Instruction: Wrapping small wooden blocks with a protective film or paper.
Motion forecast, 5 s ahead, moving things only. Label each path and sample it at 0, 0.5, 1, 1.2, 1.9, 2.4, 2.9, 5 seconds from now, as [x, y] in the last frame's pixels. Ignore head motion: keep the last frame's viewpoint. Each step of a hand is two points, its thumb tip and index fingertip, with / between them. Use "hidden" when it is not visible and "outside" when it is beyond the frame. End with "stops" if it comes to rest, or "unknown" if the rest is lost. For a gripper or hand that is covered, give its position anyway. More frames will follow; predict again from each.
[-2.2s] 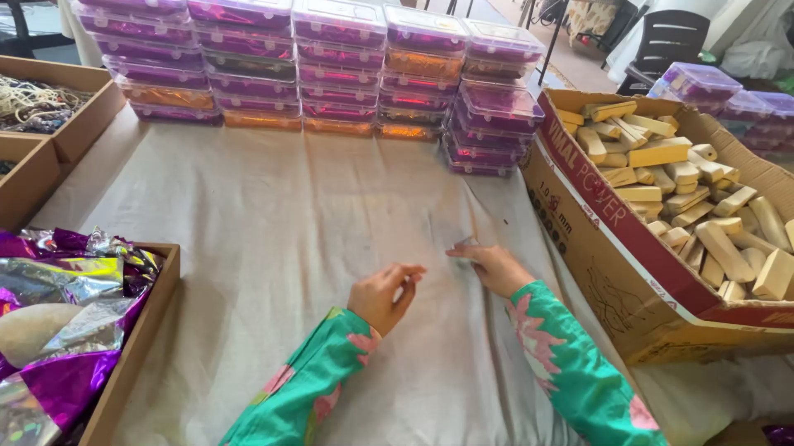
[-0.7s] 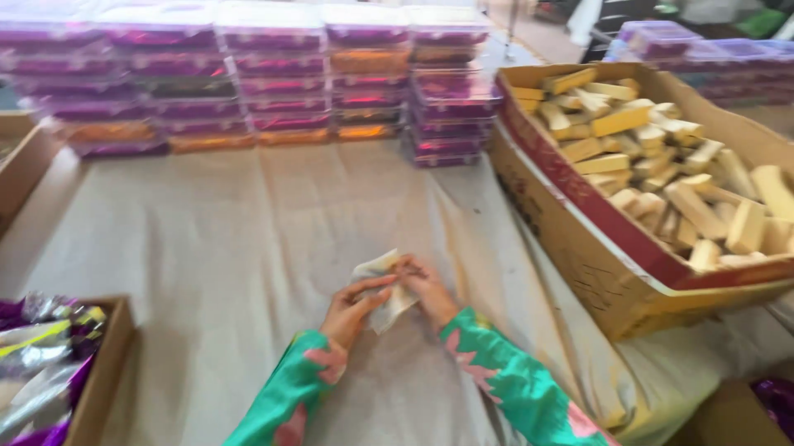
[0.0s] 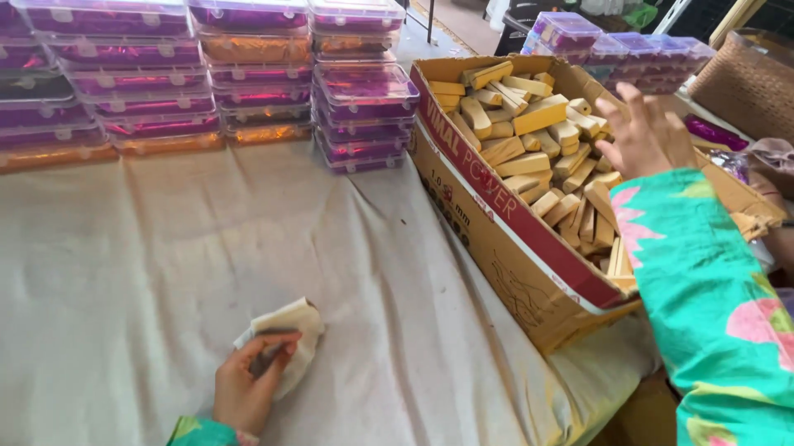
small white cloth: [285, 341] [285, 358] [285, 356] [289, 354] [271, 325] [184, 302] [265, 318] [297, 312]
grooved wooden block: hidden hidden hidden hidden [486, 175] [270, 435] stops
grooved wooden block: hidden hidden hidden hidden [478, 142] [293, 312] hidden [291, 302]
left hand: [287, 349]/[293, 338] [277, 371]/[288, 360] [285, 365]/[293, 355] [288, 365]/[295, 354] [273, 331]/[274, 318] [209, 311]/[192, 291] [264, 331]/[272, 312] unknown
right hand: [592, 143]/[603, 99] [583, 176]/[562, 158] [572, 168]/[566, 161] [572, 181]/[565, 158] [490, 188]/[502, 150] [330, 374]/[304, 341] [303, 309]/[288, 270] [312, 328]/[301, 289]

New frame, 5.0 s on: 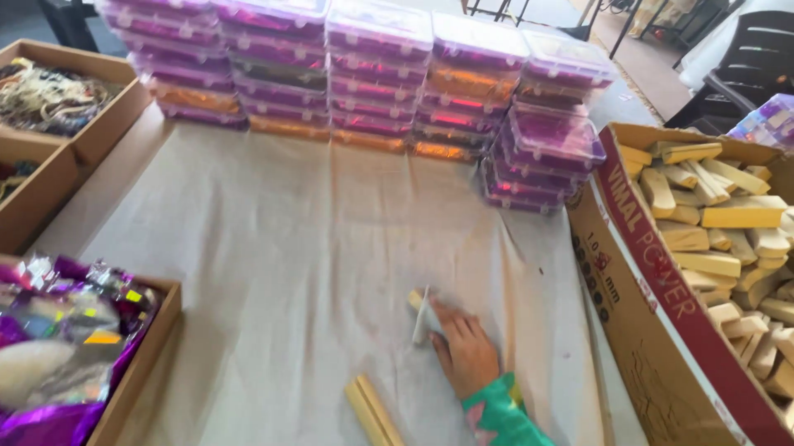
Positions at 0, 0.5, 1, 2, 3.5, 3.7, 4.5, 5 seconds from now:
small white cloth: [426, 318] [434, 328] [423, 323] [444, 324] [455, 351] [461, 342] [474, 340] [492, 335]
grooved wooden block: [373, 414] [373, 414] [373, 414] [373, 414] [398, 380] [391, 339] [382, 327] [382, 327]
grooved wooden block: [423, 307] [418, 322] [416, 317] [437, 321] [440, 348] [452, 354] [442, 361] [456, 362]
right hand: [433, 338]/[436, 300] [433, 351]/[430, 322] [425, 344]/[428, 319] [444, 348]/[435, 321] [455, 349]/[448, 334] [468, 336]/[465, 324] [466, 331]/[470, 322] [499, 327]/[506, 313]

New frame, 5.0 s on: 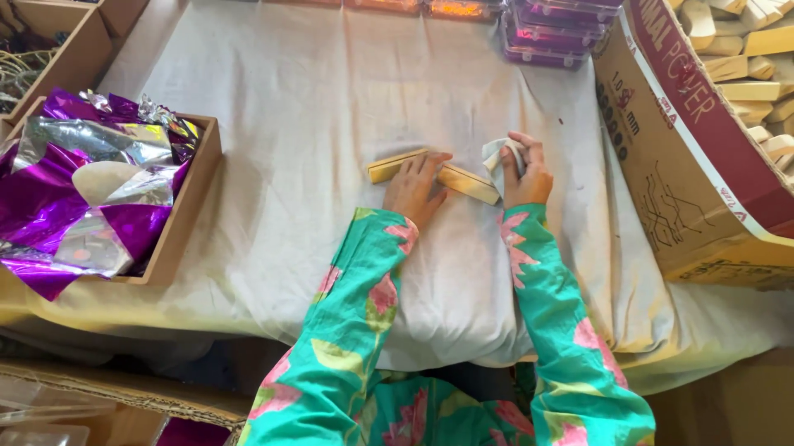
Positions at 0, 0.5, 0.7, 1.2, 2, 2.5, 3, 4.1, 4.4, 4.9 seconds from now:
small white cloth: [500, 157] [472, 163] [454, 173] [471, 171] [461, 171] [444, 176] [468, 173] [457, 177] [473, 167] [479, 168]
grooved wooden block: [468, 183] [448, 180] [447, 182] [448, 182] stops
left hand: [448, 194]/[442, 166] [448, 196]/[438, 176] [445, 196]/[435, 174] [442, 196]/[419, 136] [440, 195]/[421, 138] [439, 196]/[423, 140] [440, 196]/[426, 143] stops
right hand: [506, 147]/[513, 136] [475, 172]/[472, 153] [465, 187]/[451, 169] [474, 183]/[457, 165] [466, 183]/[453, 171] [463, 186]/[447, 168] [473, 180]/[459, 165] [462, 182]/[455, 167] [478, 175]/[472, 158] [481, 177]/[477, 160]

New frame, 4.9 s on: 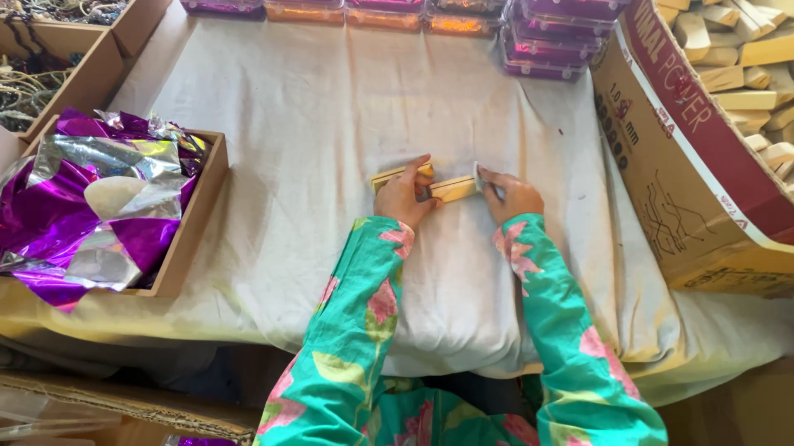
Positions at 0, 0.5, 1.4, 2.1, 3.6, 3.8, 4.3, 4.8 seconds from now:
small white cloth: [480, 178] [475, 179] [475, 182] [441, 190] [453, 185] [463, 180] [449, 187] [439, 189]
left hand: [440, 205]/[428, 158] [439, 203]/[427, 156] [440, 203]/[429, 165] [439, 199]/[432, 186] [447, 204]/[436, 154] stops
right hand: [482, 186]/[477, 170] [476, 189]/[470, 172] [475, 189]/[470, 173] [455, 202]/[444, 182] [461, 194]/[451, 180] [472, 188]/[461, 173] [461, 197]/[448, 179] [455, 201]/[443, 182]

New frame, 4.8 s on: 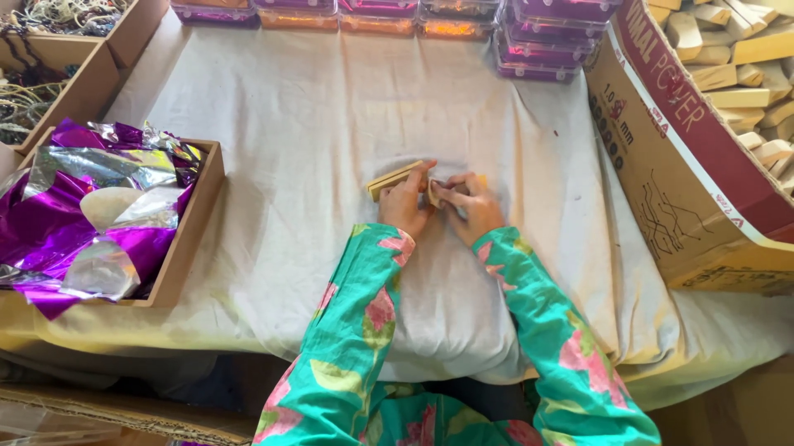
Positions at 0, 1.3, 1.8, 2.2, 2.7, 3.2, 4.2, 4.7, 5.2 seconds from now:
small white cloth: [434, 192] [476, 179] [475, 186] [484, 182] [480, 186] [491, 184] [482, 187] stops
left hand: [437, 206]/[432, 161] [440, 206]/[433, 169] [441, 207]/[436, 161] [441, 208]/[436, 161] [440, 207]/[437, 163] [441, 210]/[444, 176] [445, 206]/[446, 186] stops
right hand: [451, 203]/[438, 185] [478, 183]/[471, 168] [473, 191]/[466, 176] [475, 188]/[471, 171] [470, 189]/[468, 173] [485, 186]/[482, 167] [476, 190]/[472, 171] [475, 191]/[469, 173] [474, 191]/[466, 175]

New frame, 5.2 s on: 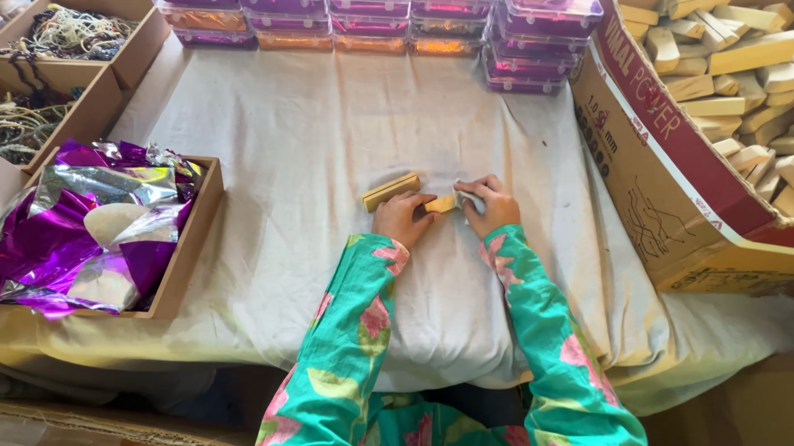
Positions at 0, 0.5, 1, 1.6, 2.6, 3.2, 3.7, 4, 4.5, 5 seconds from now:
small white cloth: [466, 197] [468, 198] [468, 199] [454, 204] [475, 198] [437, 206] [460, 194] [460, 190] [456, 191] [470, 187]
left hand: [437, 218]/[434, 201] [438, 218]/[435, 200] [437, 217]/[435, 199] [430, 225]/[430, 203] [438, 221]/[430, 198] [426, 215]/[417, 178] [429, 221]/[420, 178] [428, 220]/[418, 181] [424, 220]/[417, 182] [439, 216]/[425, 194]
right hand: [464, 201]/[456, 186] [464, 200]/[457, 186] [463, 201]/[456, 186] [450, 211]/[444, 191] [473, 202]/[464, 190] [447, 216]/[434, 206] [468, 205]/[452, 188] [467, 210]/[449, 190] [465, 213]/[442, 193] [479, 205]/[461, 187]

